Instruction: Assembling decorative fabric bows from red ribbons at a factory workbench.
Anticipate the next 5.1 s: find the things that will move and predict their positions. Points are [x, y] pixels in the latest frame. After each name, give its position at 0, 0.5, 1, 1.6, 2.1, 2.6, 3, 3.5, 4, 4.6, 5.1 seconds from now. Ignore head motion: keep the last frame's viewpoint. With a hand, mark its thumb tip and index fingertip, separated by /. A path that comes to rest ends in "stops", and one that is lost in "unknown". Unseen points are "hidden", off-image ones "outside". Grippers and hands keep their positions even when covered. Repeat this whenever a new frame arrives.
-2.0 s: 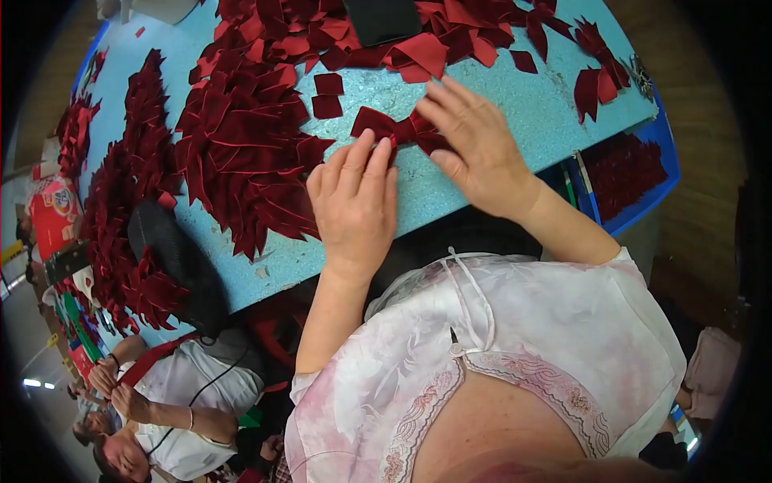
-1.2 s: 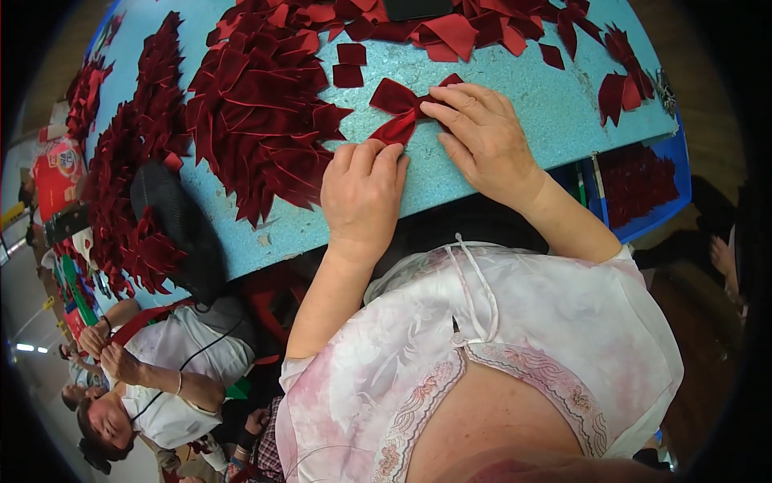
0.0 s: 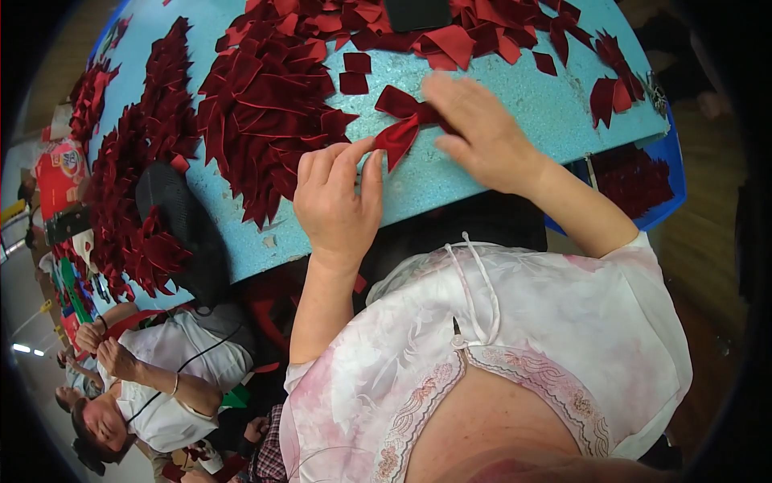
dark red velvet bow: [422, 115] [419, 113] [417, 114] [423, 113] [418, 110] [379, 77] [228, 114] [232, 109] stops
left hand: [377, 153]/[369, 144] [366, 153]/[363, 140] [387, 154]/[385, 145] [357, 175]/[355, 163] [298, 183]/[294, 173] [285, 189]/[280, 182] [289, 191]/[283, 183] [290, 194]/[282, 188] [401, 171]/[405, 161] [422, 171]/[424, 158] [410, 166]/[410, 153]
right hand: [439, 160]/[420, 101] [432, 176]/[419, 105] [437, 145]/[424, 97] [504, 91]/[495, 71] [435, 117]/[425, 86] [401, 91]/[389, 62] [241, 105]/[212, 97] [394, 70]/[385, 51] outside outside unknown

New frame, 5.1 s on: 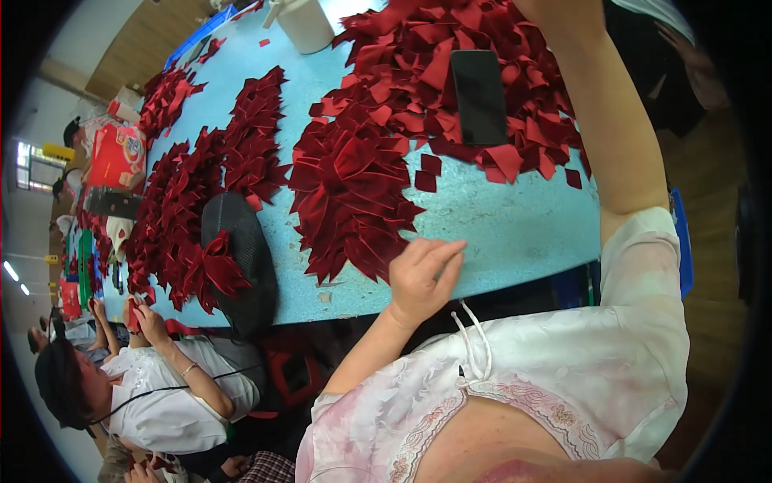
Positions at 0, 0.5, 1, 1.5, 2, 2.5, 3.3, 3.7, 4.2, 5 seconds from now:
long red velvet ribbon strip: hidden [468, 229] [491, 232] [519, 209] [523, 233] [513, 242] [534, 233] [543, 231] stops
left hand: [458, 256]/[460, 245] [463, 234]/[482, 227] [442, 196]/[440, 181] [449, 211]/[447, 197] [421, 286]/[433, 281] [402, 293]/[413, 285] [461, 264]/[474, 229] [464, 268]/[479, 221] [460, 263]/[472, 232] [458, 259]/[457, 248]

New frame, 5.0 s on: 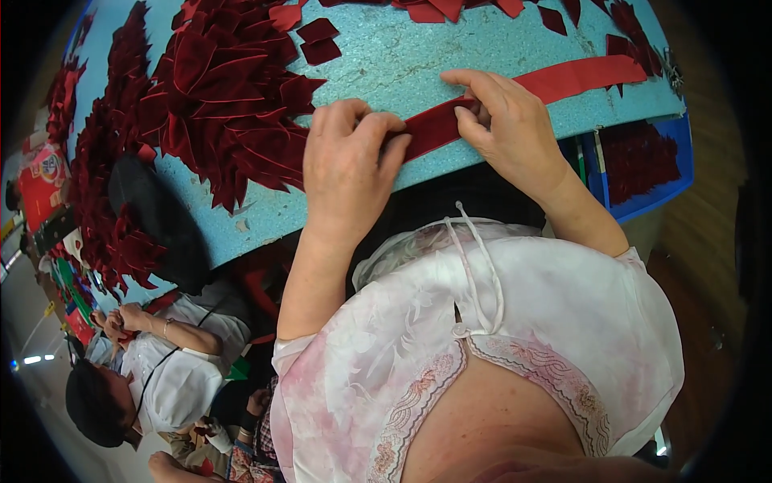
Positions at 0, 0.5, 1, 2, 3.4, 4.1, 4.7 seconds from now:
long red velvet ribbon strip: [516, 92] [516, 91] [507, 98] hidden [515, 91] [481, 131] [455, 143]
left hand: [395, 139]/[390, 125] [418, 181]/[420, 143] [409, 191]/[412, 148] [394, 177]/[385, 141] [395, 172]/[379, 130] [411, 175]/[409, 152] [400, 187]/[401, 161]
right hand: [468, 108]/[454, 76] [474, 105]/[459, 71] [461, 177]/[434, 129] unknown

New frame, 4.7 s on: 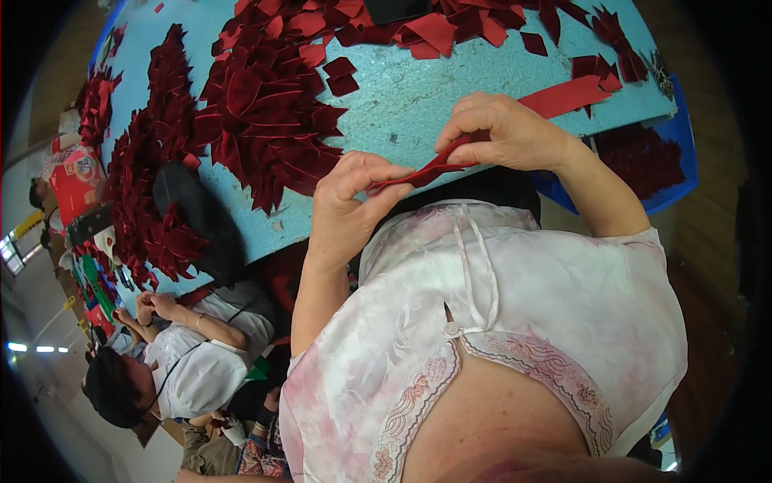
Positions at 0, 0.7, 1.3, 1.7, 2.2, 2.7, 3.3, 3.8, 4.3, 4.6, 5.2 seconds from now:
long red velvet ribbon strip: [449, 157] [438, 188] [437, 190] [432, 191] [419, 195] [411, 184] [409, 176] [405, 175] [394, 173] [388, 170] [412, 159]
left hand: [406, 193]/[406, 172] [426, 209]/[425, 190] [421, 196]/[409, 178] [424, 202]/[404, 181] [419, 205]/[401, 193] [405, 192]/[390, 180] [404, 186]/[387, 175] [397, 181]/[387, 173] [398, 174]/[391, 164] [401, 166]/[389, 155] [389, 174]/[380, 158]
right hand: [458, 160]/[450, 151] [440, 173]/[437, 167] [435, 183]/[437, 178] [429, 184]/[430, 182] [429, 186]/[425, 183] [421, 166]/[411, 165] [424, 162]/[413, 163] [412, 163]/[411, 160] [416, 155]/[413, 145] [426, 163]/[416, 154] [441, 157]/[427, 137]

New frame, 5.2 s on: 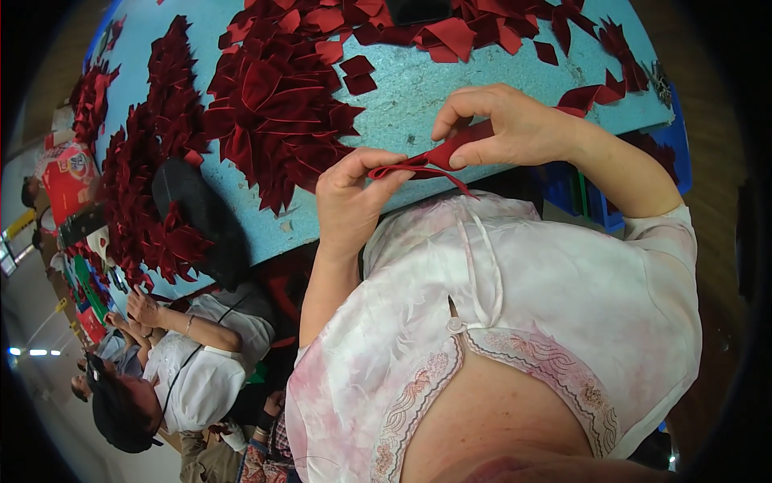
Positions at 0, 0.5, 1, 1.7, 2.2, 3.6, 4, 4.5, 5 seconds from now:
long red velvet ribbon strip: [432, 161] [426, 161] [427, 159] [429, 162] [429, 164] [419, 152] [408, 148] [401, 137] [387, 132]
left hand: [406, 175]/[399, 159] [412, 178]/[404, 164] [411, 178]/[404, 165] [418, 178]/[409, 165] [423, 177]/[414, 165] [416, 161]/[407, 154] [411, 151]/[398, 148] [405, 141]/[391, 138] [398, 125]/[388, 116]
right hand: [462, 160]/[448, 140] [452, 144]/[447, 139] [462, 134]/[450, 140] [450, 149]/[454, 138] [445, 144]/[450, 130] [429, 136]/[431, 126] [427, 127]/[431, 116] [422, 118]/[423, 106] [413, 116]/[418, 100]

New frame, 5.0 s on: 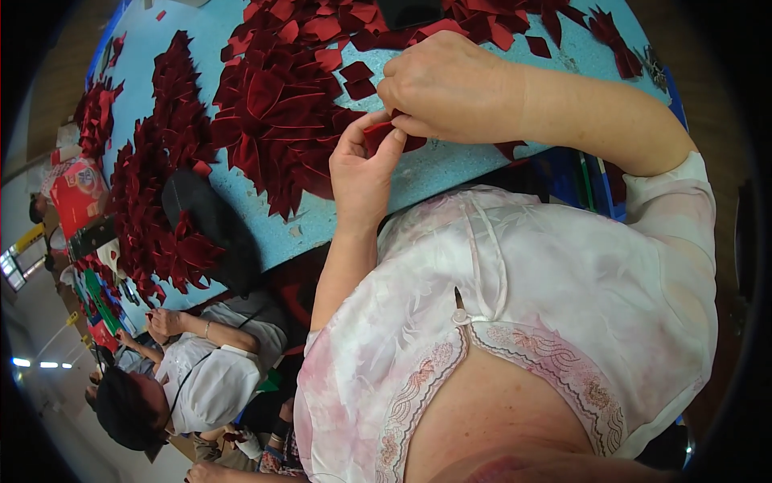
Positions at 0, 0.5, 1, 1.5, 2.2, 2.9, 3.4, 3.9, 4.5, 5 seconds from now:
long red velvet ribbon strip: [388, 133] [382, 112] [391, 106] [391, 108] [370, 87] [362, 80] [386, 93] [412, 146] [406, 164] [403, 168]
left hand: [398, 126]/[389, 118] [385, 117]/[384, 105] [386, 113]/[395, 104] [387, 113]/[392, 100] [331, 75]/[326, 55] [305, 62]/[313, 41] [352, 102]/[360, 83] [395, 172]/[398, 150] [387, 216]/[386, 192] [372, 199]/[368, 173]
right hand: [413, 116]/[416, 101] [411, 132]/[407, 120] [423, 121]/[401, 106] [433, 150]/[410, 118] [406, 146]/[396, 100] [400, 121]/[379, 111] [396, 98]/[373, 85] [400, 80]/[379, 77] [426, 21]/[413, 19] [451, 93]/[454, 142]

